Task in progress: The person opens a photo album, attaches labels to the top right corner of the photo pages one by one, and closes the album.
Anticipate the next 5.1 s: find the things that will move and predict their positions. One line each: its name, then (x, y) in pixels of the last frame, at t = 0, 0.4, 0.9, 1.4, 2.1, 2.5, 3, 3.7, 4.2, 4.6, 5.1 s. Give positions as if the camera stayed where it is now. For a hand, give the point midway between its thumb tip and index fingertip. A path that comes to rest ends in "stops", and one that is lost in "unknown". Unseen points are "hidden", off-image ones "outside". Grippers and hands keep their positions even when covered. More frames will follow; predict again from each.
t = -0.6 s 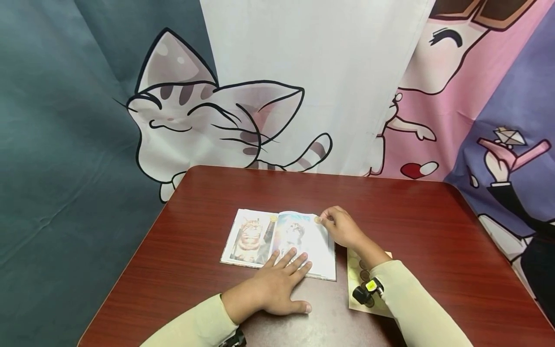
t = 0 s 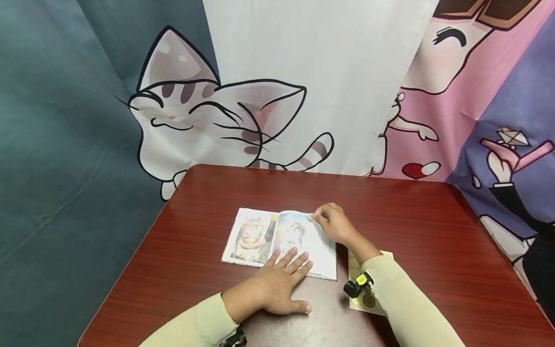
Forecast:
right hand: (315, 218) (312, 217) (311, 217) (309, 217) (310, 221) (314, 224) (320, 232) (329, 246) (334, 253) (334, 256) (333, 258)

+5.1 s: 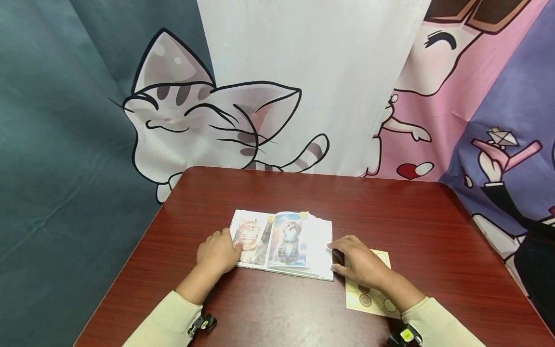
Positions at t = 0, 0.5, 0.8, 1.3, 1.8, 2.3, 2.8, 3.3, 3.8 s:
photo album: (277, 245) (277, 245) (276, 245) (282, 242) (298, 242) (296, 245) (304, 246) (310, 245) (311, 246)
left hand: (231, 241) (228, 244) (227, 238) (239, 225) (276, 236) (284, 245) (294, 249) (306, 257) (308, 261)
right hand: (330, 258) (330, 258) (329, 258) (329, 258) (329, 259) (322, 260) (327, 251) (321, 248) (316, 257)

